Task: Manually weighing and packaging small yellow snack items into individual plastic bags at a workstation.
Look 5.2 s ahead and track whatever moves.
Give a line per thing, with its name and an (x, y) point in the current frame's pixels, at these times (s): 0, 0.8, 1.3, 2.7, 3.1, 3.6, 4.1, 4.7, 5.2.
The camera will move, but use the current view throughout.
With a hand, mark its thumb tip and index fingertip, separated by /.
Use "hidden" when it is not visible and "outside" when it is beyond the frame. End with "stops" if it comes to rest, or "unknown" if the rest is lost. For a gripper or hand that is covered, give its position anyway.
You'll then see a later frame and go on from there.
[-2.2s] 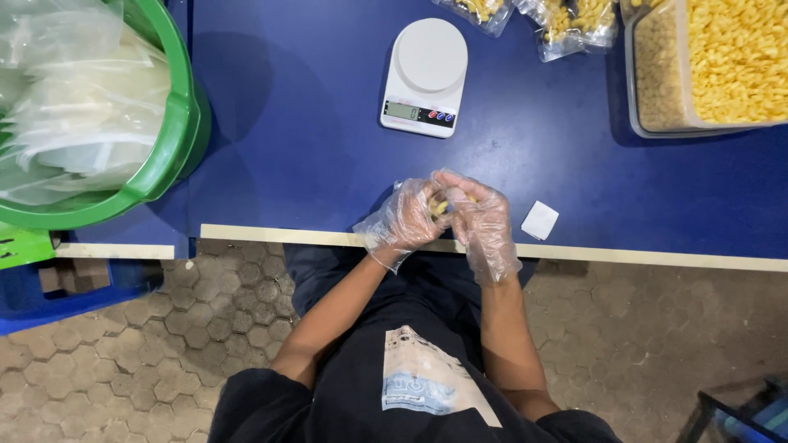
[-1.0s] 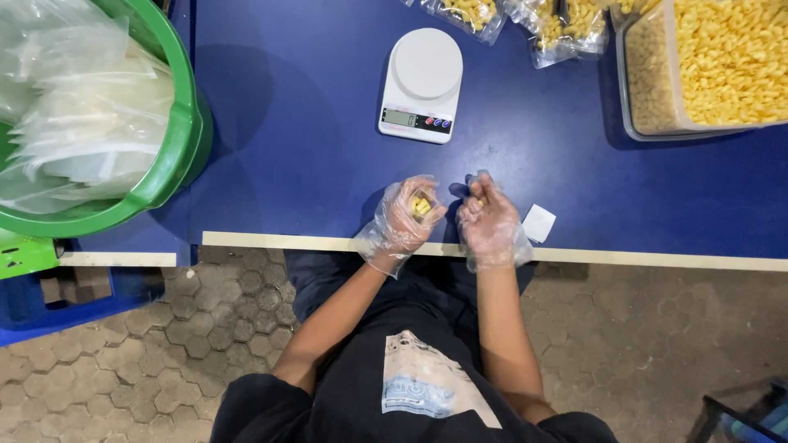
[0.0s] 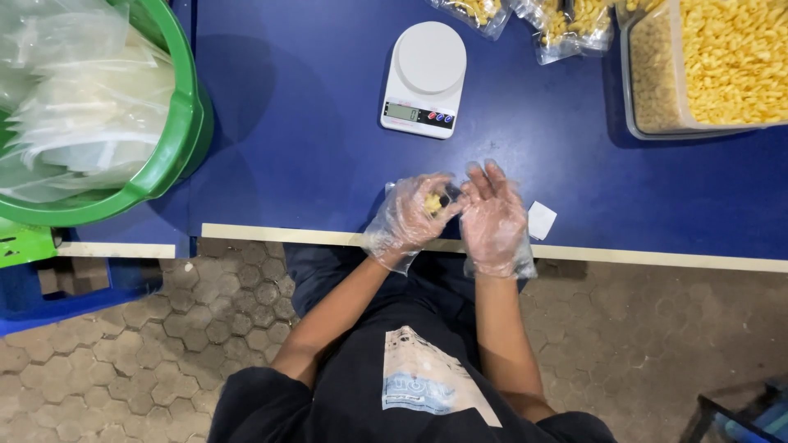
small clear plastic snack bag: (435, 203) (449, 198) (454, 117) (442, 49) (436, 49) (487, 150) (486, 210) (485, 198) (475, 196)
handful of yellow snacks: hidden hidden hidden hidden hidden hidden hidden (759, 55) (615, 112)
left hand: (467, 206)/(452, 180) (477, 232)/(480, 179) (488, 151)/(489, 92) (402, 140)/(378, 90) (400, 136)/(377, 91) (524, 169)/(512, 119) (531, 220)/(534, 194) (537, 207)/(535, 184) (524, 205)/(513, 170)
right hand: (506, 187)/(487, 166) (481, 240)/(475, 208) (505, 232)/(511, 199) (492, 90)/(501, 74) (462, 34)/(479, 37) (485, 150)/(497, 156) (682, 55)/(695, 46) (783, 40)/outside (628, 110)/(629, 87)

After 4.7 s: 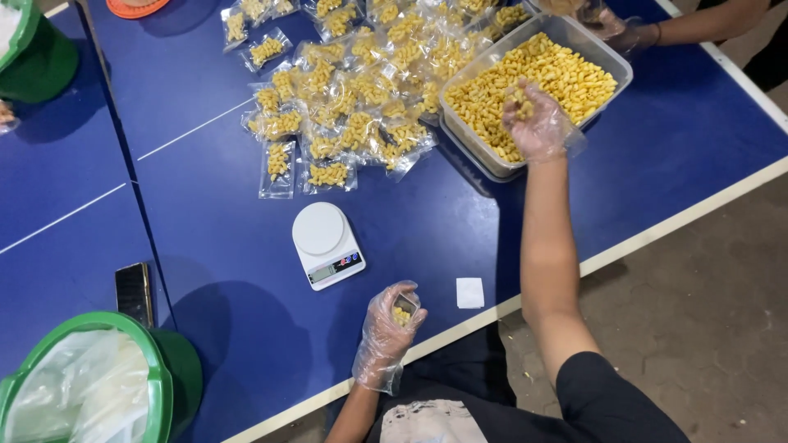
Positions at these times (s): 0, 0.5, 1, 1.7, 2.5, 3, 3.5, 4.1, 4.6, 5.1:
small clear plastic snack bag: (403, 311) (394, 315) (375, 316) (372, 316) (369, 321) (354, 335) (370, 329) (375, 323) (354, 335) (389, 325)
handful of yellow snacks: (521, 103) (452, 198) (379, 307) (390, 293) (396, 299) (411, 290) (395, 315) (382, 318) (412, 289) hidden
left hand: (426, 309)/(416, 291) (412, 315)/(394, 291) (379, 322)/(360, 308) (377, 322)/(358, 306) (366, 327)/(351, 313) (354, 333)/(335, 313) (369, 330)/(357, 318) (367, 325)/(361, 314) (353, 330)/(336, 316) (390, 333)/(375, 326)
right hand: (524, 89)/(527, 83) (458, 193)/(448, 178) (380, 301)/(377, 298) (391, 290)/(386, 280) (395, 285)/(388, 286) (412, 289)/(397, 275) (381, 299)/(367, 281) (380, 312)/(364, 300) (412, 286)/(400, 268) (370, 307)/(364, 292)

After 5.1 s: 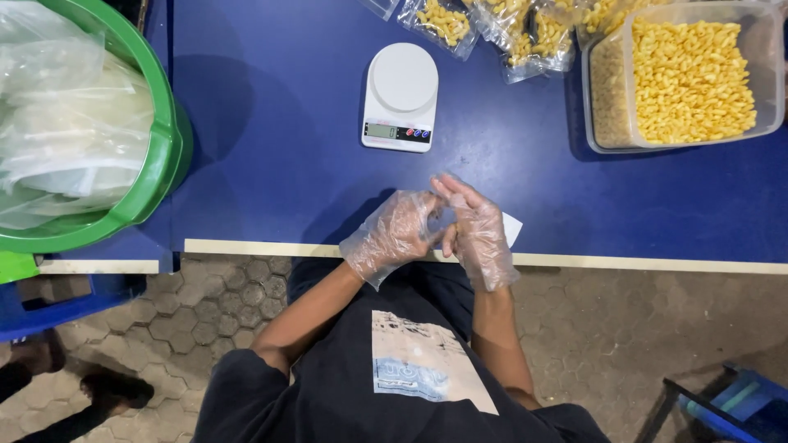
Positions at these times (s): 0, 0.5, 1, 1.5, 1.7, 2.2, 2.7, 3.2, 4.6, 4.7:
small clear plastic snack bag: (435, 219) (435, 229) (393, 211) (393, 220) (397, 210) (399, 210) (411, 206) (398, 217) (437, 74) (412, 73)
handful of yellow snacks: hidden hidden hidden hidden hidden (704, 87) (479, 185) (457, 199) hidden hidden
left hand: (453, 230)/(440, 215) (454, 241)/(450, 222) (389, 195)/(390, 152) (382, 213)/(413, 175) (426, 220)/(435, 194) (436, 225)/(445, 199) (441, 224)/(436, 193) (437, 221)/(421, 206) (466, 118)/(464, 24) (445, 128)/(414, 38)
right hand: (454, 195)/(446, 175) (458, 197)/(445, 185) (475, 182)/(469, 175) (676, 74)/(664, 71) (630, 95)/(640, 82) (710, 82)/(723, 71) (486, 182)/(480, 162) (454, 185)/(450, 171) (449, 199)/(446, 190) (456, 198)/(453, 190)

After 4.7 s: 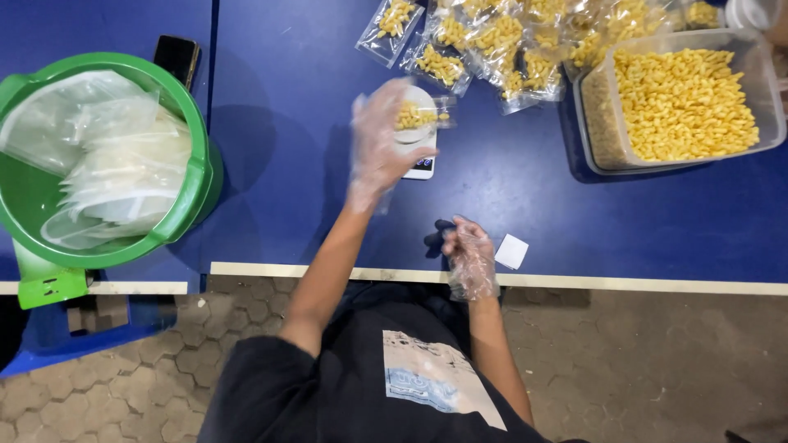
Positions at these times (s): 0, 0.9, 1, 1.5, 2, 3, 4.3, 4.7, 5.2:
small clear plastic snack bag: (419, 116) (419, 116) (412, 114) (387, 198) (415, 258) (515, 82) hidden hidden hidden
small clear plastic snack bag: hidden hidden hidden hidden hidden hidden hidden (110, 168) (412, 198)
left hand: (439, 157)/(409, 85) (375, 157)/(353, 117) (394, 160)/(374, 114) (402, 216)/(389, 170) (428, 248)/(426, 242) (323, 224)/(281, 189) (72, 136)/(80, 145) (129, 181)/(123, 165) (430, 237)/(373, 149)
right hand: (460, 224)/(457, 217) (485, 114)/(483, 114) (444, 111)/(457, 111) (404, 199)/(398, 190) (423, 247)/(428, 245) (532, 66)/(533, 62) (483, 141)/(482, 143) (438, 173)/(451, 143) (410, 233)/(411, 217)

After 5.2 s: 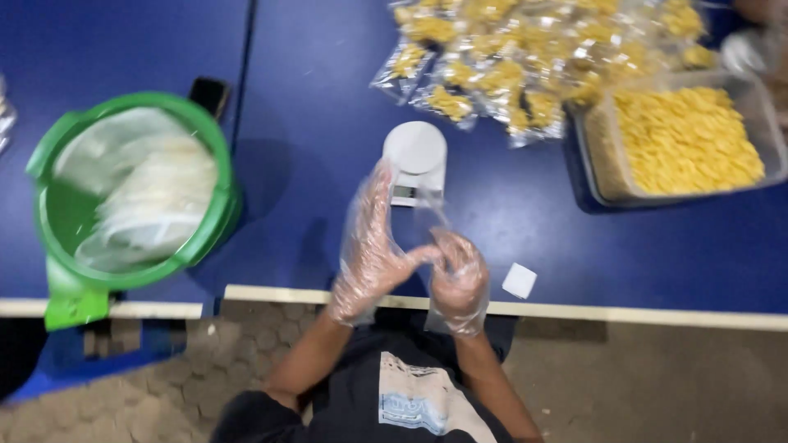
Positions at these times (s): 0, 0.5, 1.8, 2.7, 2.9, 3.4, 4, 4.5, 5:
small clear plastic snack bag: (430, 219) (467, 261) (457, 279) (462, 284) (472, 282) (467, 274) (461, 263) (455, 270) (438, 261)
handful of yellow snacks: hidden hidden hidden hidden hidden hidden (702, 120) (677, 128) (603, 162)
left hand: (448, 254)/(396, 173) (505, 270)/(495, 202) (452, 303)/(474, 237) (482, 298)/(474, 282) (487, 287)/(478, 275) (471, 282)/(474, 264) (467, 270)/(470, 251) (466, 278)/(467, 264) (456, 281)/(449, 243)
right hand: (427, 254)/(428, 238) (464, 268)/(451, 267) (453, 275)/(458, 274) (465, 293)/(452, 291) (482, 288)/(478, 277) (638, 126)/(679, 108) (725, 99)/(722, 95) (697, 130)/(688, 106) (585, 168)/(578, 160)

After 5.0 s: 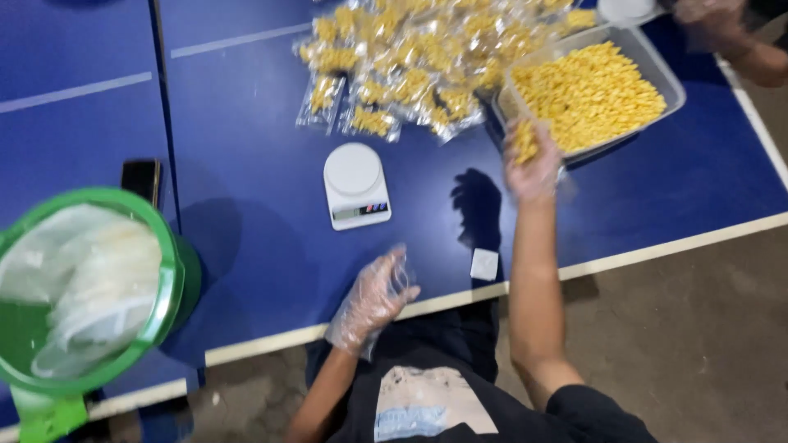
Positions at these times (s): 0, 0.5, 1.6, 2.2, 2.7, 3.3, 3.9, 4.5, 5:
small clear plastic snack bag: (399, 276) (386, 273) (379, 278) (367, 289) (386, 283) (374, 278) (353, 296) (381, 285) (372, 278)
handful of yellow snacks: (524, 140) (426, 257) (417, 270) (431, 264) (416, 267) (425, 266) (428, 266) (415, 284) (432, 270)
left hand: (420, 290)/(405, 256) (404, 278)/(390, 262) (398, 284)/(385, 263) (392, 281)/(379, 272) (405, 288)/(392, 269) (394, 275)/(380, 258) (376, 286)/(358, 266) (402, 287)/(391, 270) (389, 274)/(378, 258)
right hand: (511, 150)/(503, 144) (425, 247)/(418, 242) (411, 257)/(402, 247) (429, 248)/(419, 242) (398, 261)/(393, 250) (425, 254)/(408, 247) (426, 250)/(414, 249) (403, 270)/(396, 247) (428, 258)/(417, 245)

